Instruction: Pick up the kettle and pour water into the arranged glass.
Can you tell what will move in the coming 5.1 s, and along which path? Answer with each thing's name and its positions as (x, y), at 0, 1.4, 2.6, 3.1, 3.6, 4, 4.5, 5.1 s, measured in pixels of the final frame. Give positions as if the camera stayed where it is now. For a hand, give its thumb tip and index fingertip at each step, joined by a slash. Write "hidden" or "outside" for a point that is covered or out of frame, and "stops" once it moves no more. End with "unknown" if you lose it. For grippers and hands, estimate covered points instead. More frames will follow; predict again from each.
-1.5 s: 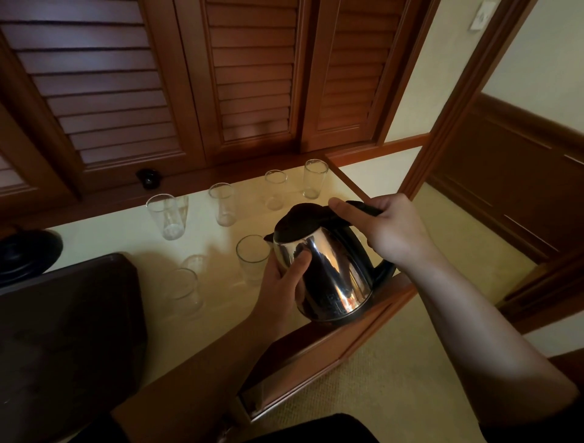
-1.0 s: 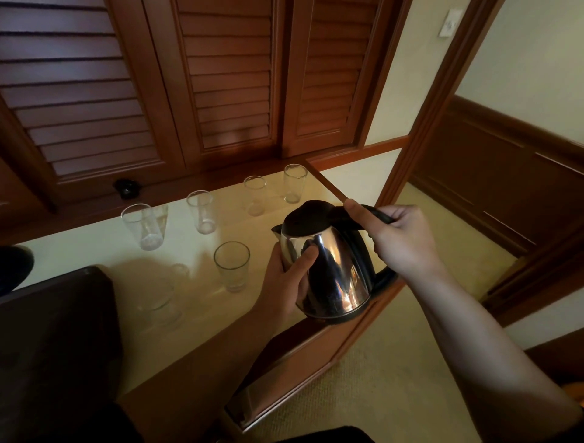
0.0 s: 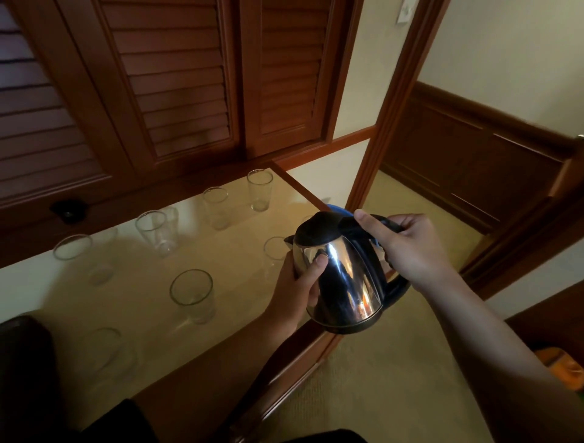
stainless steel electric kettle with black handle: (341, 272) (353, 261) (356, 264) (351, 264) (351, 267) (363, 261) (386, 239) (384, 220)
left hand: (326, 260)/(323, 254) (344, 246)/(328, 230) (346, 251)/(330, 231) (340, 249)/(325, 234) (347, 266)/(330, 248) (354, 257)/(335, 244) (371, 233)/(355, 229) (376, 211)/(351, 216)
right hand: (359, 211)/(372, 244) (348, 195)/(368, 227) (350, 196)/(370, 229) (347, 198)/(361, 228) (384, 215)/(383, 238) (389, 213)/(391, 231) (397, 187)/(407, 208) (384, 170)/(403, 190)

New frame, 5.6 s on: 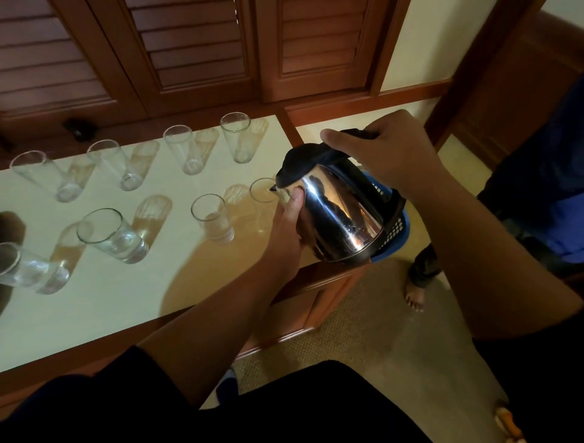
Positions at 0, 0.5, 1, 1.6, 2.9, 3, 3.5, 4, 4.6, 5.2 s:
stainless steel electric kettle with black handle: (332, 202) (332, 199) (331, 199) (333, 197) (271, 171) (236, 160) (52, 137) (24, 148) (28, 150) (32, 151)
left hand: (310, 188)/(316, 190) (308, 186)/(316, 192) (305, 186)/(317, 191) (309, 182)/(319, 187) (243, 140)/(251, 144) (204, 122)/(219, 134) outside/(47, 111) (9, 140)/(27, 125) outside/(53, 137) outside/(58, 139)
right hand: (325, 131)/(370, 160) (321, 126)/(361, 156) (317, 126)/(364, 153) (320, 123)/(360, 150) (296, 61)/(321, 115) (255, 52)/(283, 107) (22, 24)/(82, 80) outside/(38, 94) outside/(26, 88) outside/(33, 89)

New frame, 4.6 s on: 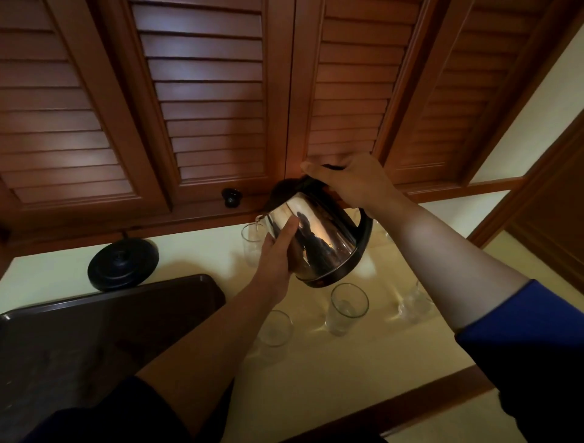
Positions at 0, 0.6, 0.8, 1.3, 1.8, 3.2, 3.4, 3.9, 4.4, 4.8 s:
stainless steel electric kettle with black handle: (316, 232) (315, 232) (315, 232) (316, 231) (320, 232) (351, 228) (366, 229) (381, 229) stops
left hand: (302, 216)/(296, 216) (301, 217)/(298, 218) (300, 218)/(297, 218) (299, 214)/(297, 218) (301, 215)/(302, 218) (341, 212)/(330, 213) (358, 212)/(341, 215) (367, 209)/(355, 215) (361, 215)/(365, 230) (364, 211)/(361, 217)
right hand: (301, 162)/(325, 185) (299, 163)/(324, 185) (298, 162)/(323, 184) (299, 163)/(326, 186) (300, 161)/(327, 182) (355, 158)/(381, 189) (366, 158)/(381, 183) (376, 158)/(392, 187) (370, 162)/(395, 187) (370, 163)/(395, 187)

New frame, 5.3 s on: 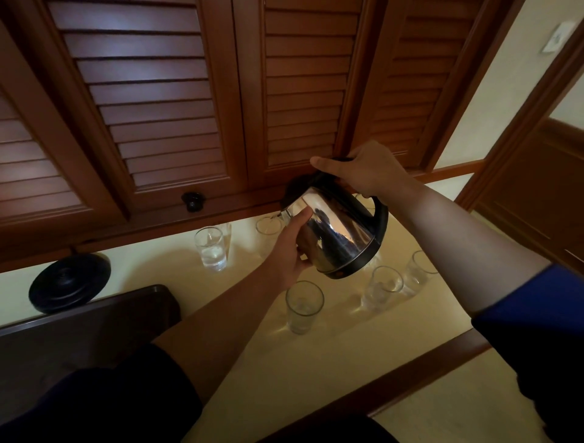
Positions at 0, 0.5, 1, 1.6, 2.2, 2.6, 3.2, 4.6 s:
stainless steel electric kettle with black handle: (334, 226) (334, 225) (334, 228) (363, 220) (404, 203) stops
left hand: (313, 208)/(316, 214) (310, 209)/(314, 219) (316, 209)/(317, 216) (352, 195)/(343, 214) (393, 179)/(380, 193) (376, 186)/(386, 192) stops
right hand: (312, 158)/(341, 180) (311, 159)/(339, 177) (317, 160)/(343, 185) (365, 148)/(374, 174) (399, 147)/(400, 162) (388, 153)/(398, 166) (387, 153)/(395, 164) (387, 152)/(406, 163)

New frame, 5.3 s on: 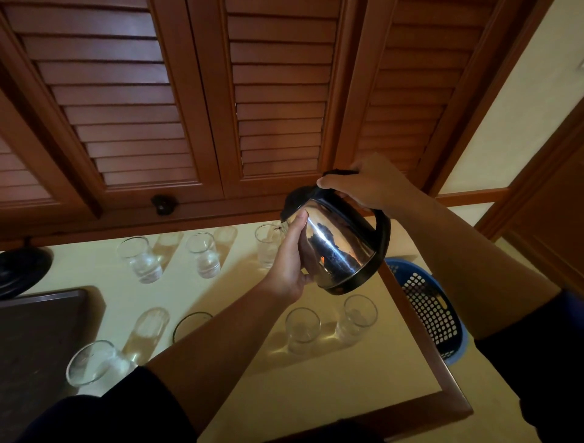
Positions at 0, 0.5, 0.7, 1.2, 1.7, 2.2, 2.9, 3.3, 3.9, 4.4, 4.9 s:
stainless steel electric kettle with black handle: (333, 238) (349, 242) (365, 240) (384, 231) (382, 229) (382, 229) (383, 228) (384, 229) (395, 227) (272, 180) outside
left hand: (304, 213)/(315, 220) (333, 212)/(336, 232) (349, 208)/(356, 230) (355, 207)/(368, 220) (355, 202)/(361, 214) (354, 201)/(360, 214) (358, 201)/(360, 214) (358, 201)/(361, 215) (390, 205)/(372, 213) (269, 173)/(249, 151) outside
right hand: (318, 179)/(337, 193) (348, 185)/(358, 197) (362, 180)/(372, 196) (376, 170)/(392, 189) (368, 168)/(389, 184) (368, 167)/(392, 183) (366, 167)/(390, 183) (369, 167)/(393, 185) (420, 165)/(422, 189) (329, 114)/(329, 140) (53, 139)/(28, 162)

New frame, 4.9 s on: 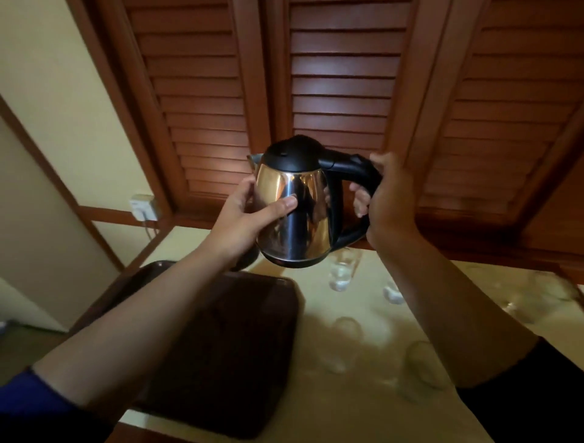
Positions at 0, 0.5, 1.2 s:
stainless steel electric kettle with black handle: (297, 203) (203, 205) (220, 220)
left hand: (294, 206)/(278, 185) (197, 216)/(199, 195) (221, 227)/(216, 211)
right hand: (373, 160)/(358, 176) (253, 179)/(247, 187) (261, 194)/(254, 205)

